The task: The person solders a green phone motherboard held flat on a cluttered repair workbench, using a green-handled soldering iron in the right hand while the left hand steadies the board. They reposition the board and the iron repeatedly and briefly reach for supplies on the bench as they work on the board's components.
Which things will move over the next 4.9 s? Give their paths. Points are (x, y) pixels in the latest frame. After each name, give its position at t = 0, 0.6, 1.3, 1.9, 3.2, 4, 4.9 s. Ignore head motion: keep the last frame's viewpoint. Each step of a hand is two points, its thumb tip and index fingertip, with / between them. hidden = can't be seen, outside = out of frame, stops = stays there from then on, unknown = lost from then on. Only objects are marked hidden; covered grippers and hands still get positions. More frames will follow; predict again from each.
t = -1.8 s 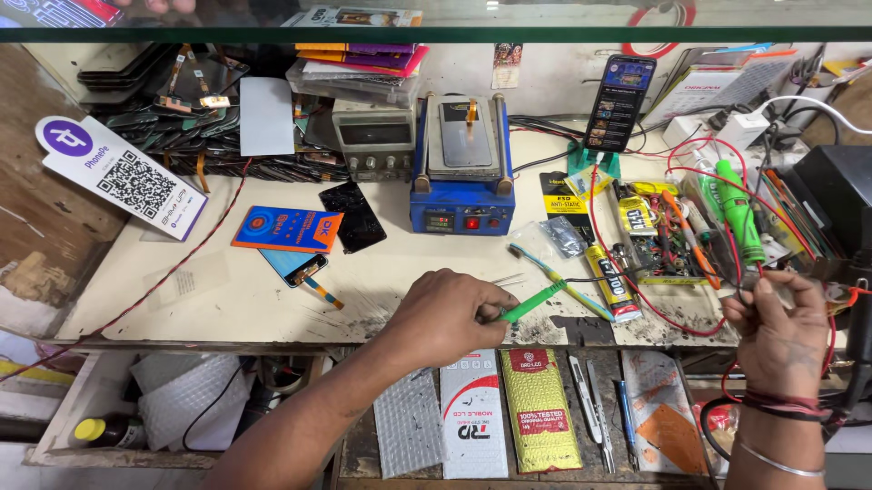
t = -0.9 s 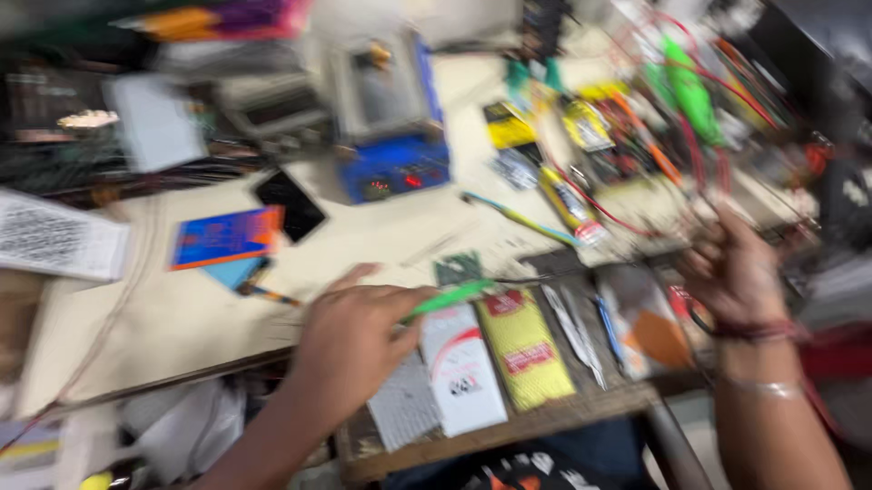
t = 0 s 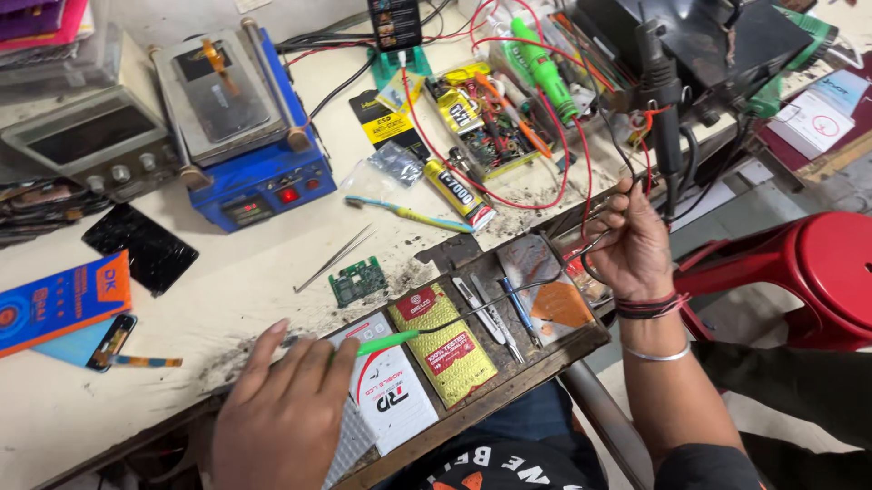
green-handled soldering iron: (371, 346) (442, 326) (470, 321) (487, 307) (420, 198) (363, 201) (379, 226)
green phone motherboard: (358, 280) (358, 280) (358, 280) (358, 280) (362, 255) (368, 273) (363, 274)
left hand: (323, 378)/(336, 343) (412, 353)/(412, 315) (432, 330)/(431, 312) (417, 302)/(422, 265) (289, 292)/(278, 255) (281, 267)/(274, 231) (271, 287)/(269, 259)
right hand: (642, 186)/(625, 182) (635, 196)/(637, 173) (668, 247)/(667, 254) (483, 308)/(482, 295) (397, 195)/(409, 211) (340, 200)/(363, 200) (356, 225)/(380, 232)

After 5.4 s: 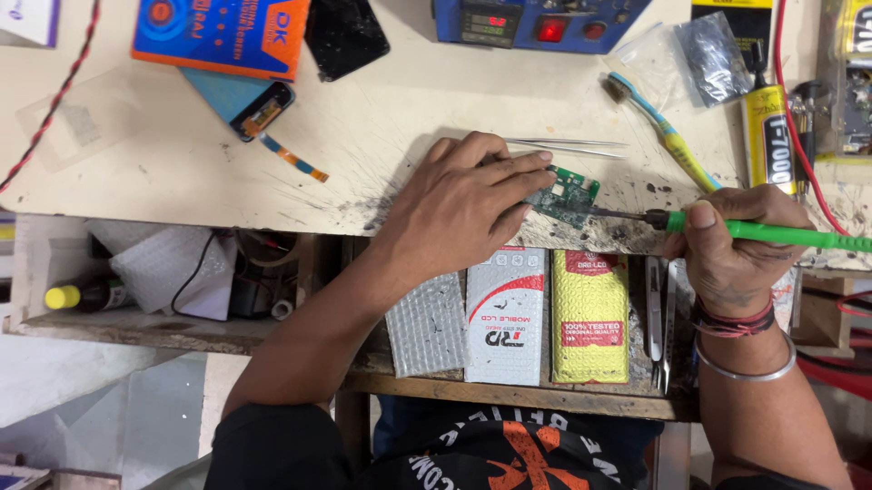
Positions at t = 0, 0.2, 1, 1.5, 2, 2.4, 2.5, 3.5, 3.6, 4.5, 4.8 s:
green-handled soldering iron: (736, 229) (734, 237) (688, 200) (684, 202) (721, 230) (726, 246) (732, 257) (725, 261) (723, 267) (729, 262) (730, 260)
green phone motherboard: (565, 195) (558, 213) (524, 241) (524, 236) (531, 249) (536, 249) (546, 250) (546, 241) stops
left hand: (522, 211)/(543, 178) (525, 219)/(545, 184) (500, 236)/(521, 203) (497, 233)/(520, 203) (496, 240)/(522, 211) (502, 242)/(527, 210) (512, 244)/(534, 212) (508, 243)/(529, 214) stops
right hand: (702, 209)/(714, 228) (702, 212)/(710, 228) (707, 186)/(686, 208) (706, 199)/(686, 214) (694, 209)/(695, 232) (694, 223)/(697, 249) (696, 236)/(704, 257) (691, 246)/(702, 261) (688, 249)/(700, 262) (693, 240)/(703, 257) (694, 238)/(705, 254)

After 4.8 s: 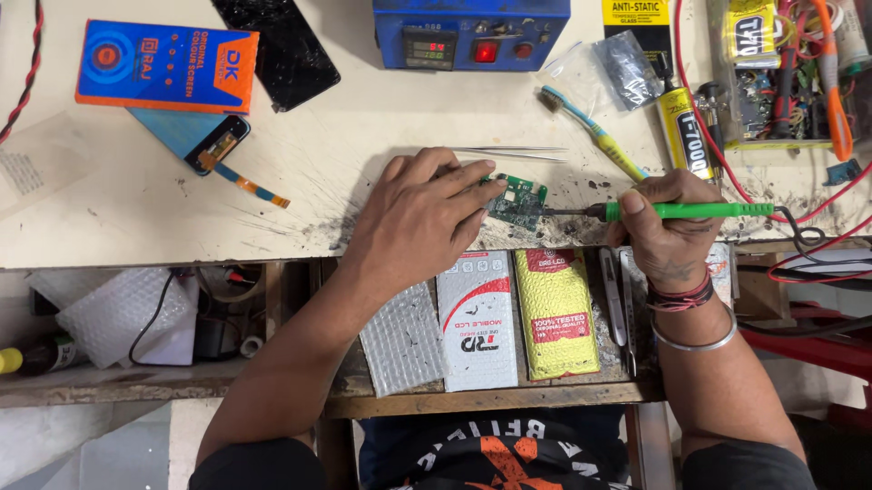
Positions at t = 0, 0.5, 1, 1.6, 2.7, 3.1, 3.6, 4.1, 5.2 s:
right hand: (634, 194)/(645, 209) (636, 192)/(647, 208) (627, 197)/(641, 220) (623, 204)/(638, 226) (625, 196)/(636, 213) (624, 197)/(638, 214) stops

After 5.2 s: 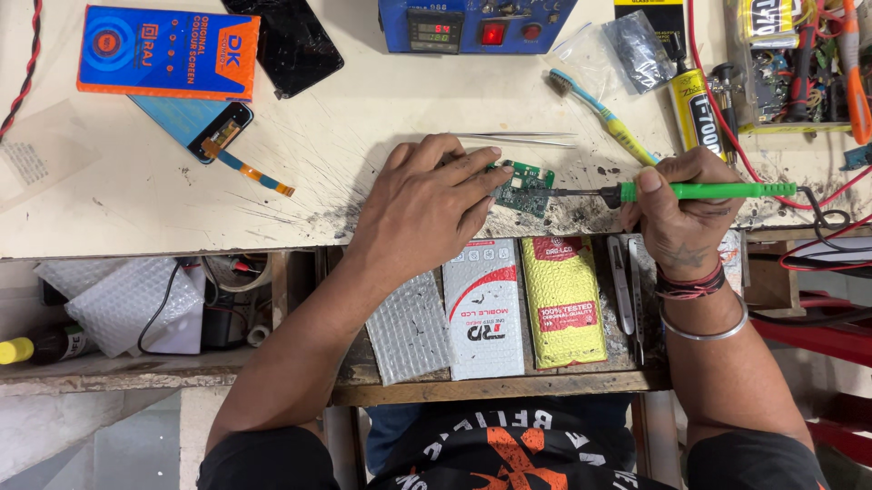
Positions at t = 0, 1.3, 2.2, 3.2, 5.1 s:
green-handled soldering iron: (681, 191) (676, 197) (676, 197) (754, 196) outside
green phone motherboard: (523, 189) (523, 189) (523, 188) (523, 213) (495, 177)
left hand: (485, 203)/(504, 173) (486, 205)/(502, 176) (486, 204)/(503, 172) (481, 233)/(502, 196) (461, 194)/(478, 160)
right hand: (649, 176)/(658, 198) (645, 181)/(656, 200) (645, 179)/(658, 197) (742, 185)/(726, 178) outside

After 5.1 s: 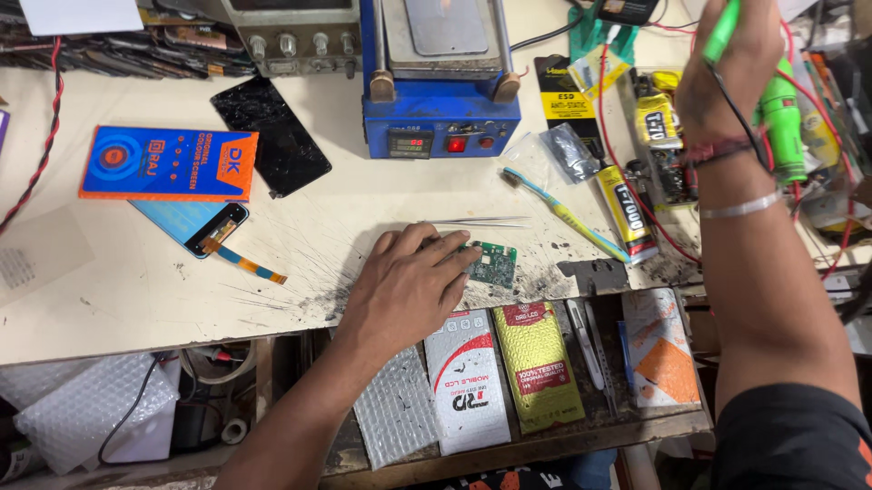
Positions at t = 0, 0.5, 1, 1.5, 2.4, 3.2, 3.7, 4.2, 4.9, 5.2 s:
green-handled soldering iron: (722, 30) (702, 303) (665, 260) (660, 255) (633, 33) (623, 12) outside outside (636, 3) outside
green phone motherboard: (490, 264) (508, 295) (508, 287) (509, 284) (496, 255) (492, 243) stops
left hand: (463, 280)/(474, 251) (481, 312)/(489, 278) (479, 305)/(483, 260) (482, 300)/(486, 254) (476, 275)/(472, 229) (473, 263)/(467, 219) stops
right hand: outside (678, 296)/(671, 278) (643, 247)/(638, 257) (637, 240)/(629, 249) (586, 54)/outside (578, 25)/outside (596, 8)/outside (614, 2)/outside (599, 21)/outside (609, 6)/outside

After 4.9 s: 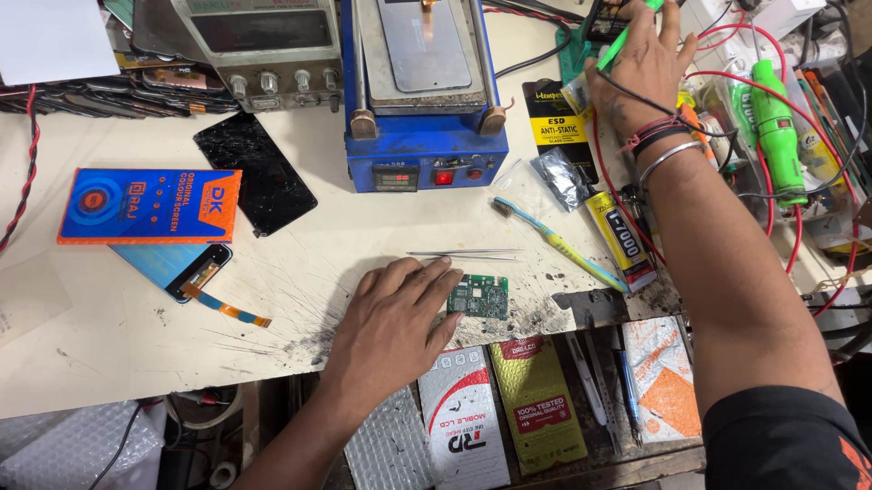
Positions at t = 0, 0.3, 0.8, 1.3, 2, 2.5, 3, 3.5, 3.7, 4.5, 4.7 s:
green-handled soldering iron: (621, 39) (628, 31) (622, 45) (689, 70) (648, 334) (645, 320) (648, 318) (618, 326) (616, 324) (615, 327) (607, 327)
green phone motherboard: (478, 295) (478, 295) (478, 296) (474, 310) (489, 363) (491, 357) (491, 351) (478, 332) (476, 329) (477, 345) (475, 344)
left hand: (458, 319)/(450, 273) (458, 318)/(450, 272) (459, 320)/(450, 274) (455, 334)/(448, 285) (461, 385)/(462, 338) (461, 370)/(467, 329) (461, 363)/(465, 321) (458, 350)/(449, 310) (457, 349)/(445, 311) (458, 365)/(449, 326) (456, 364)/(450, 324)
right hand: (584, 57)/outside (593, 44)/outside (579, 67)/outside (671, 63)/(678, 37) (632, 325)/(617, 316) (634, 307)/(611, 312) (625, 302)/(628, 312) (592, 306)/(604, 317) (590, 305)/(597, 317) (587, 307)/(593, 323) (579, 306)/(593, 328)

